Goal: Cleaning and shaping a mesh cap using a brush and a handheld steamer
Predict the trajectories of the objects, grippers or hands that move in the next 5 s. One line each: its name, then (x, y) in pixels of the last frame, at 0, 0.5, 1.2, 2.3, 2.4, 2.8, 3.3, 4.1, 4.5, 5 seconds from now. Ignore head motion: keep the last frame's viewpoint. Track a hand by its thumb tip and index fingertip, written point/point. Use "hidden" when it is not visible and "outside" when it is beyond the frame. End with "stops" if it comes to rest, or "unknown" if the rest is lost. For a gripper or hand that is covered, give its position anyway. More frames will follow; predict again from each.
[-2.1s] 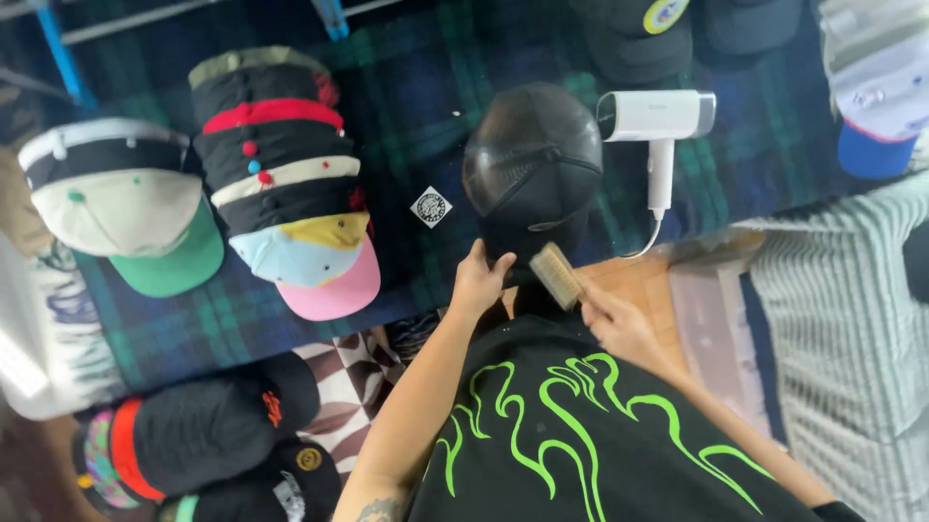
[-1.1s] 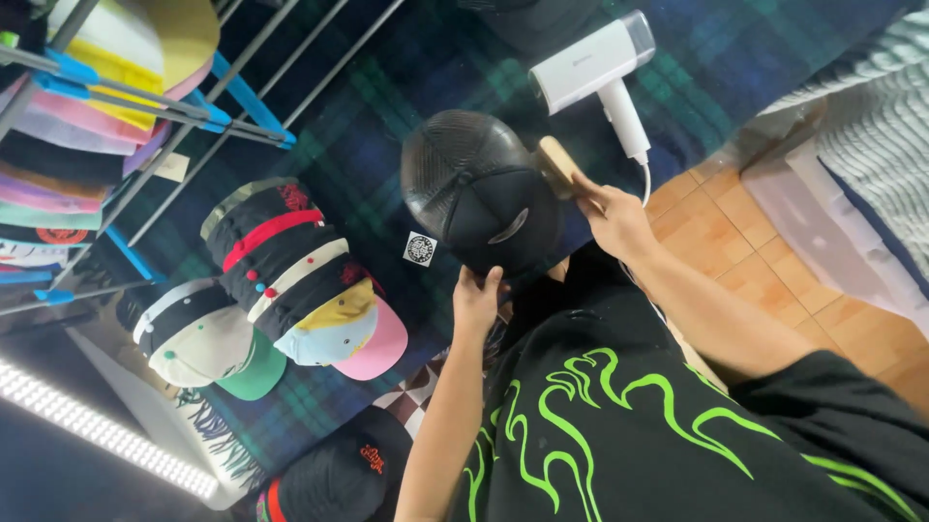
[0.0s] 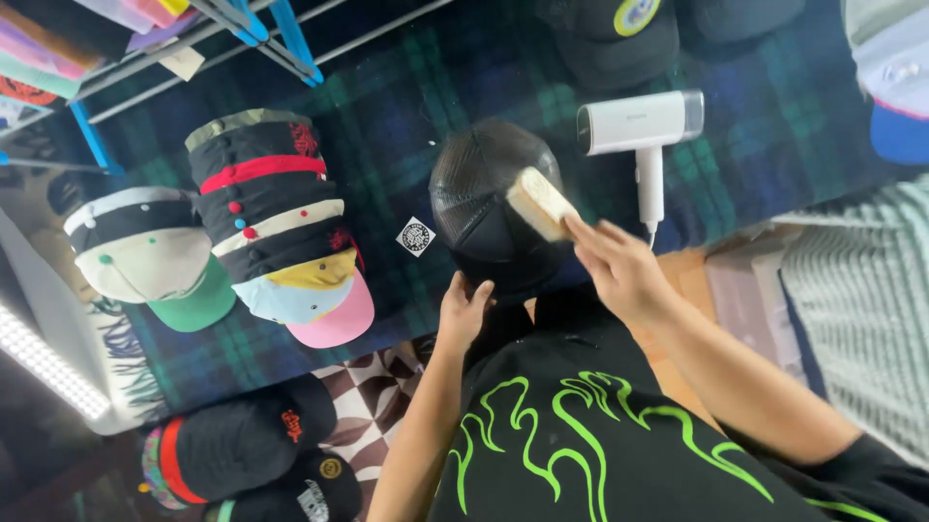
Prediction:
wooden brush: (557, 218) (470, 164) (432, 137) (563, 327) (580, 334) (483, 276) (646, 252) (538, 337) (466, 283) (684, 208)
left hand: (489, 280)/(478, 275) (488, 284)/(482, 286) (488, 280)/(485, 282) (498, 286)/(488, 276) (498, 285)/(487, 274) (491, 289)/(487, 285) (491, 291)/(486, 281) (488, 292)/(486, 285) (426, 276)/(472, 275) (467, 266)/(475, 279)
right hand: (580, 247)/(568, 218) (508, 154)/(504, 171) (444, 120)/(428, 137) (569, 350)/(567, 338) (592, 358)/(583, 333) (510, 300)/(480, 286) (652, 285)/(648, 275) (554, 354)/(549, 350) (486, 299)/(482, 297) (697, 240)/(697, 206)

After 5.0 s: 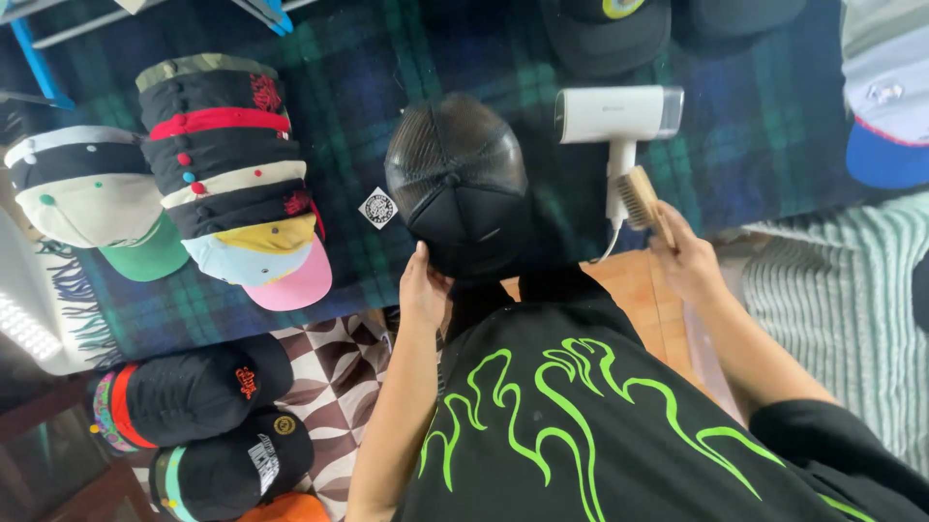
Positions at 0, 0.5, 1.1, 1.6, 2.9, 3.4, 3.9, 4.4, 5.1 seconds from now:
black mesh cap: (459, 184) (477, 175) (482, 176) (465, 176) (450, 226) (442, 228) (449, 220) (450, 213) (463, 192)
wooden brush: (649, 209) (663, 176) (672, 174) stops
white handheld steamer: (621, 125) (621, 125) (620, 117) (572, 97) (345, 141) (336, 133) (372, 98) (426, 99) (572, 85)
left hand: (424, 243)/(431, 257) (444, 179)/(432, 159) (469, 169)/(452, 144) (472, 178)/(435, 158) (448, 189)/(363, 127) (449, 201)/(369, 126) (450, 205)/(382, 135) (444, 197)/(378, 132) (448, 181)/(383, 141)
right hand: (656, 242)/(660, 208) (668, 191)/(684, 169) (613, 176)/(613, 165) (618, 187)/(602, 124) (434, 198)/(414, 117) (423, 191)/(403, 121) (449, 123)/(443, 64) (508, 172)/(502, 109) (566, 167)/(566, 148)

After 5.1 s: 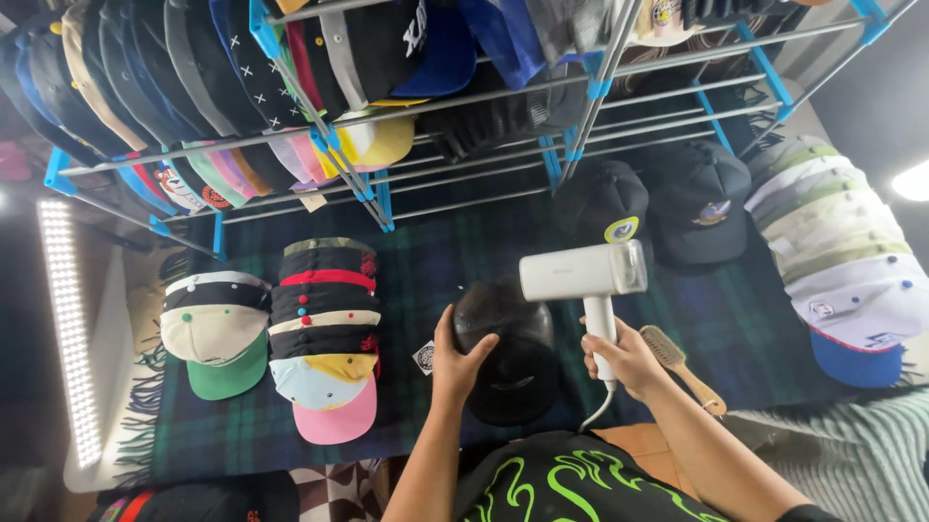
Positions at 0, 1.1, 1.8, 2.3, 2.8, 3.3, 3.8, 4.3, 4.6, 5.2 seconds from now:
black mesh cap: (505, 348) (504, 345) (498, 340) (498, 342) (493, 343) (495, 343) (493, 345) (503, 345) (505, 350) (513, 329)
white handheld steamer: (586, 280) (443, 426) (553, 432) (570, 422) (476, 443) (572, 428) (611, 320) (618, 298) (620, 307) (610, 297)
left hand: (496, 337)/(449, 306) (472, 415)/(458, 400) (485, 415)/(473, 408) (483, 413)/(481, 410) (452, 432)/(483, 418) (460, 421)/(481, 419) (486, 405)/(487, 406) (463, 378)/(443, 360) (466, 367)/(446, 333) (473, 354)/(448, 279)
right hand: (585, 335)/(583, 323) (480, 460)/(485, 428) (605, 449)/(582, 421) (618, 447)/(599, 417) (523, 475)/(511, 443) (615, 453)/(596, 429) (631, 340)/(609, 354) (638, 313)/(612, 336) (615, 342)/(632, 318) (574, 321)/(577, 279)

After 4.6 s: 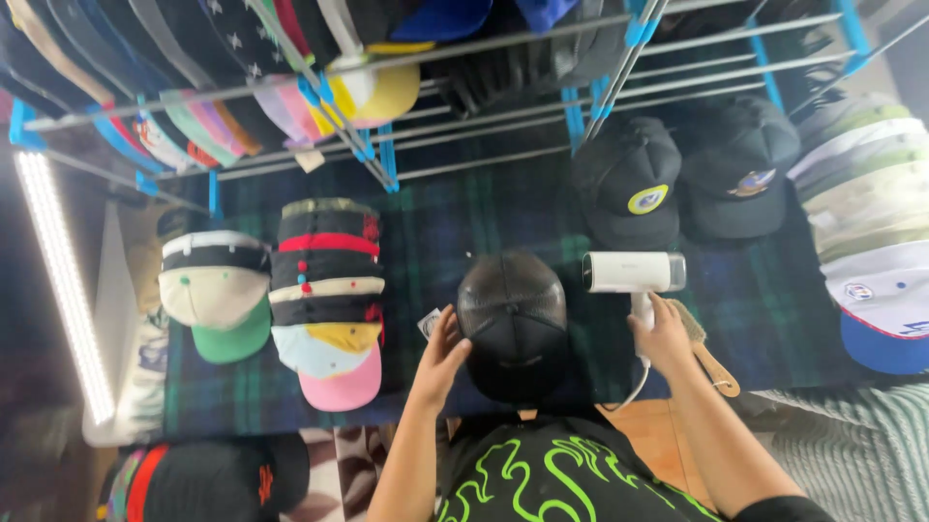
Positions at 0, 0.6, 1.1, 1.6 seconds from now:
black mesh cap: (512, 323) (522, 310) (570, 377) (571, 294)
left hand: (470, 340)/(451, 304) (478, 335)/(453, 252) (498, 457)/(555, 367) (525, 316)/(534, 322)
right hand: (628, 316)/(648, 291) (589, 307)/(594, 258) (604, 314)/(671, 234) (712, 310)/(724, 270)

